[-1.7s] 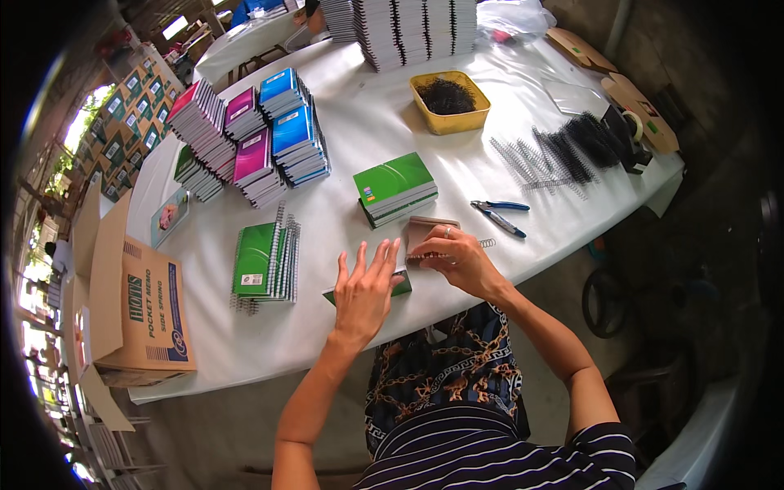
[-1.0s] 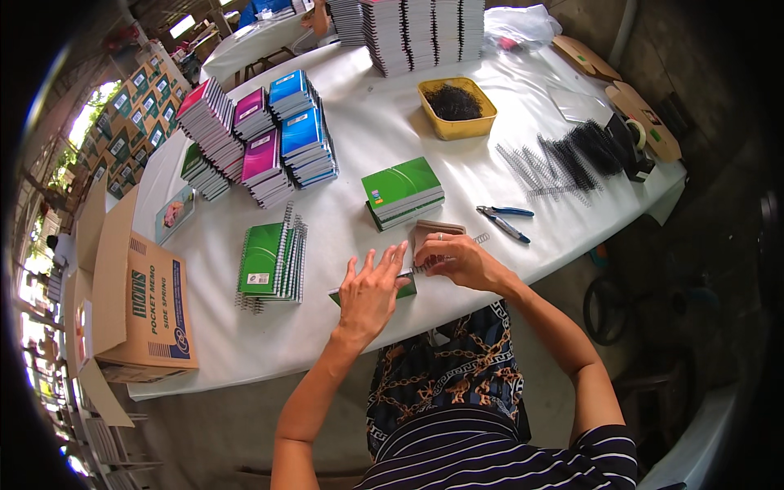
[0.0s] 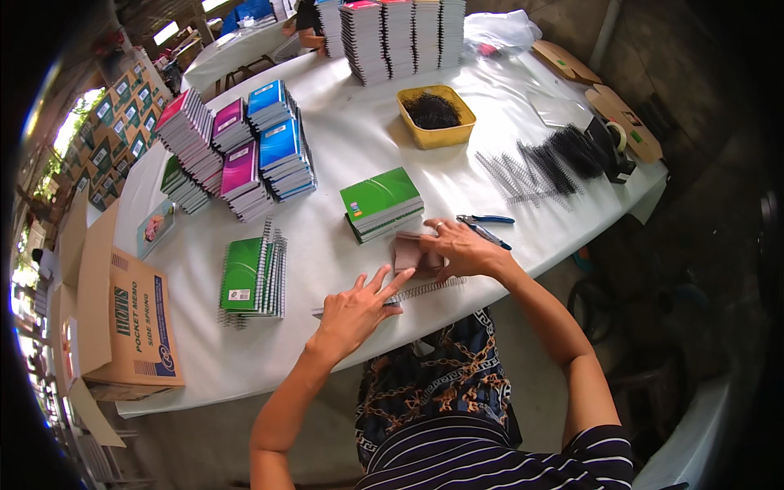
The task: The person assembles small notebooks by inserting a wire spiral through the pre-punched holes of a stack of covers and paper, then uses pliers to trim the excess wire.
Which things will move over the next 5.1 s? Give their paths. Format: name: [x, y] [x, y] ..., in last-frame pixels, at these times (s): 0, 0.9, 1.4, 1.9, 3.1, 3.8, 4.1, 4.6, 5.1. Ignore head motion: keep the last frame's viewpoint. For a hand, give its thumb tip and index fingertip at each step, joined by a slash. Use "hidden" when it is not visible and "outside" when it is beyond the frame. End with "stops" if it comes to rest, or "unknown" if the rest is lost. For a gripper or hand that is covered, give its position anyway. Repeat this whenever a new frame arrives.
green pocket notebook: [358, 307] [362, 310] [362, 307] [357, 306] [360, 299] [361, 299] [367, 301] [361, 294] [363, 292]
black wire spiral: [424, 289] [423, 293] [423, 286] [410, 306] [420, 290] [417, 284] [416, 284] [413, 275] [414, 270]
brown rubber pad: [416, 254] [408, 254] [405, 271] [392, 286] [397, 274] [416, 248] [425, 241] stops
left hand: [401, 311]/[405, 270] [372, 313]/[375, 263] [377, 314]/[365, 263] [368, 313]/[357, 272] [369, 307]/[355, 262] [368, 313]/[360, 285] [367, 311]/[364, 278] [367, 302]/[369, 279] [369, 297]/[366, 274]
right hand: [439, 270]/[425, 244] [412, 270]/[398, 253] [412, 262]/[383, 265] [392, 281]/[379, 276] [394, 274]/[386, 270] [414, 265]/[408, 242] [378, 303]/[379, 287] [384, 289]/[380, 279] [382, 285]/[380, 277]

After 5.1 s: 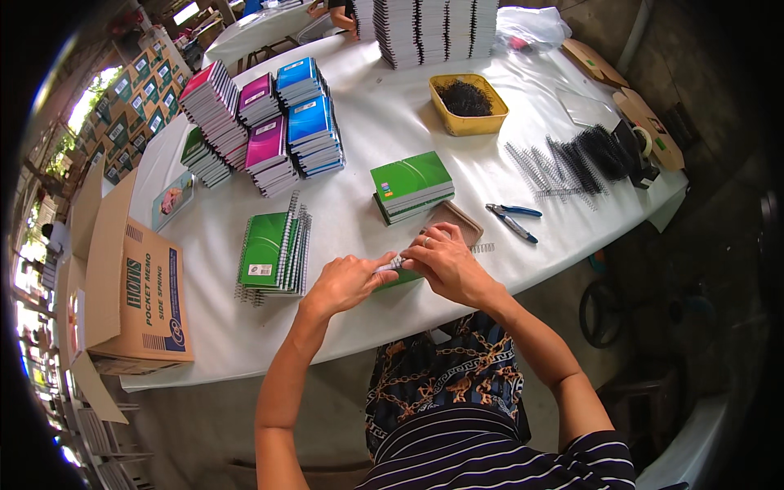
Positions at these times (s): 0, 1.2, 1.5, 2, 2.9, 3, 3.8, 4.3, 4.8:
green pocket notebook: [390, 274] [388, 275] [392, 274] [393, 274] [391, 273] [391, 273] [396, 291] [393, 297] [396, 285]
black wire spiral: [443, 255] [444, 249] [446, 251] [447, 248] [444, 248] [452, 249] [472, 282] [450, 295] [441, 278]
brown rubber pad: [454, 227] [454, 227] [454, 227] [454, 227] [454, 227] [454, 227] [449, 232] [439, 252] [421, 269]
left hand: [395, 279]/[393, 256] [393, 273]/[387, 259] [395, 273]/[388, 258] [395, 271]/[389, 259] [395, 268]/[392, 256] [396, 268]/[392, 258] [398, 295]/[406, 275] [392, 307]/[404, 264] [395, 297]/[388, 229]
right hand: [410, 268]/[409, 260] [411, 265]/[407, 256] [410, 265]/[407, 257] [415, 266]/[410, 255] [418, 263]/[415, 255] [417, 263]/[414, 255] [465, 238]/[444, 232] [458, 276]/[432, 254] [441, 271]/[414, 263]

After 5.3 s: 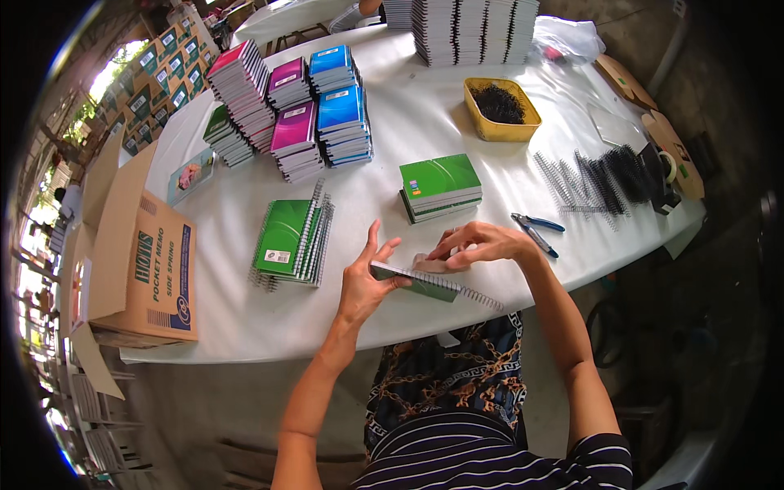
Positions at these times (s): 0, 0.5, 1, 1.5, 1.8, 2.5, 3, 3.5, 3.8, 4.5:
green pocket notebook: [415, 284] [419, 284] [418, 287] [403, 278] [401, 279] [401, 251] [403, 245] [262, 207] [259, 218] [283, 237]
black wire spiral: [451, 285] [437, 279] [428, 283] [413, 267] [408, 272] [405, 251] [408, 244] [265, 199] [271, 214] [309, 231]
brown rubber pad: [440, 263] [437, 258] [448, 242] [466, 239] stops
blue-handled pliers: [537, 230] [537, 230] [537, 230] [537, 230] [537, 230] [517, 241] [425, 293] [543, 223] [552, 228] [552, 228]
left hand: [412, 284]/[373, 221] [408, 281]/[377, 225] [396, 279]/[391, 238] [394, 281]/[382, 232] [394, 280]/[390, 237] [399, 271]/[385, 235] [406, 269]/[390, 233] [267, 229]/[255, 186] [231, 242]/[235, 190] [281, 232]/[275, 208]
right hand: [460, 262]/[437, 258] [443, 261]/[426, 258] [453, 249]/[442, 236] [410, 276]/[408, 264] [407, 279]/[409, 267] [506, 248]/[505, 229] [426, 298]/[423, 288] [527, 223]/[530, 202] [335, 246]/[326, 179] [333, 245]/[317, 228]

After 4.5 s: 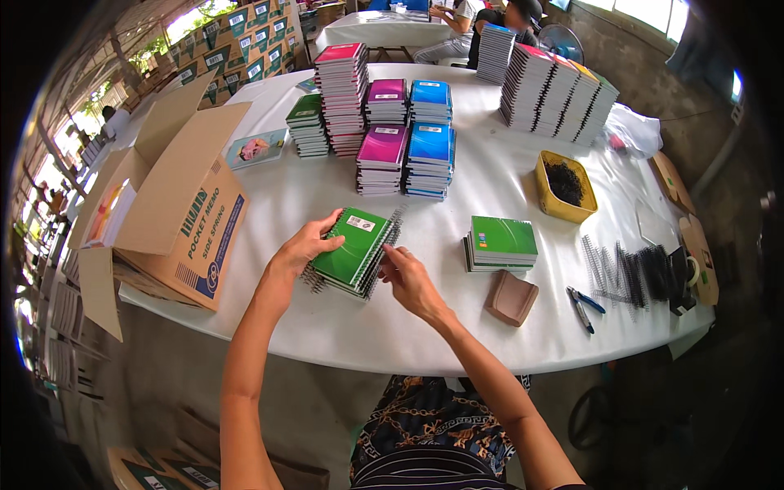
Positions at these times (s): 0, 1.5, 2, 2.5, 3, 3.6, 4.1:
green pocket notebook: [503, 235] [451, 320] [452, 317] [455, 316] [453, 312] [452, 311] [447, 318]
black wire spiral: hidden hidden hidden [604, 276] [534, 313] [530, 310] [507, 333]
left hand: [347, 239]/[341, 213] [452, 323]/[432, 256] [467, 324]/[486, 286] [470, 322]/[488, 284] [479, 319]/[489, 286] [479, 322]/[494, 286] [475, 340]/[488, 321]
right hand: [390, 268]/[381, 247] [462, 329]/[463, 316] [595, 283]/[594, 281] [588, 247]/[586, 235] [516, 311]/[510, 299] [505, 317]/[509, 309] [517, 307]/[519, 294]

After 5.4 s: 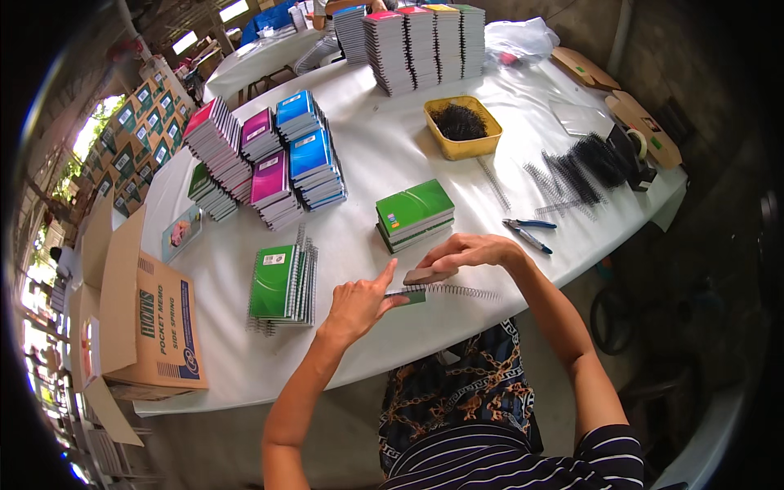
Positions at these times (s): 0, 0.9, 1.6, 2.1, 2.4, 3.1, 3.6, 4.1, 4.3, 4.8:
green pocket notebook: [386, 298] [391, 307] [395, 303] [397, 306] [396, 306] [381, 299] [403, 268] [393, 278] [402, 281] [398, 282]
black wire spiral: [451, 289] [442, 301] [430, 291] [418, 300] [412, 299] [406, 290] [395, 260] [398, 271] [412, 279] [406, 276]
brown rubber pad: [430, 273] [423, 277] [419, 271] [403, 286] [420, 261] [441, 262] stops
blue-handled pliers: [528, 232] [528, 232] [528, 232] [528, 232] [528, 232] [528, 232] [523, 231] [500, 264] [432, 320] [427, 333]
left hand: [404, 304]/[390, 263] [396, 312]/[381, 274] [392, 300]/[344, 248] [390, 303]/[347, 258] [379, 306]/[368, 267] [369, 310]/[378, 280] [380, 291]/[369, 262] [388, 300]/[369, 260] [407, 311]/[393, 276] [403, 307]/[388, 273]
right hand: [435, 267]/[422, 268] [430, 268]/[413, 269] [423, 262]/[405, 266] [408, 280]/[399, 278] [416, 282]/[414, 257] [386, 301]/[370, 291] [525, 238]/[530, 218] [487, 270]/[491, 250] [433, 328]/[432, 302] [419, 324]/[424, 331]

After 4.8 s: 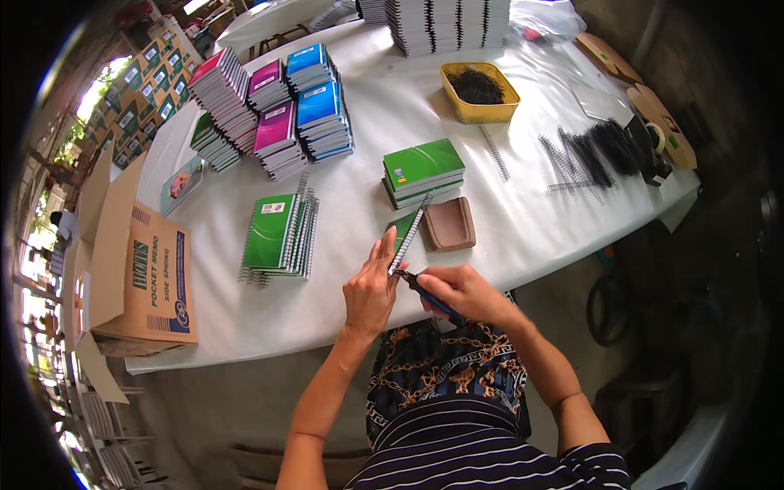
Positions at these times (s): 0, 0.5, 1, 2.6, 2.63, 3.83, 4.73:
green pocket notebook: [403, 236] [273, 222] [269, 228] stops
green pocket notebook: [423, 163] [423, 163] [430, 160] [373, 276] [374, 278] [383, 271] [383, 275]
black wire spiral: [412, 232] [291, 221] stops
black wire spiral: [495, 152] [495, 152] hidden [495, 156] [489, 162] [458, 245] [472, 263]
blue-handled pliers: [428, 294] [525, 206] [542, 208] stops
left hand: [405, 265]/[393, 227] [292, 264]/[281, 219] [355, 263]/[345, 217] [412, 275]/[410, 242] [413, 276]/[411, 243] [420, 268]/[412, 229] [422, 278]/[425, 245]
right hand: [420, 284]/[424, 293] [510, 192]/[510, 187] [452, 149]/[464, 155] [475, 153]/[467, 143] [473, 163]/[464, 153] [439, 252]/[431, 241] [437, 269]/[435, 256]

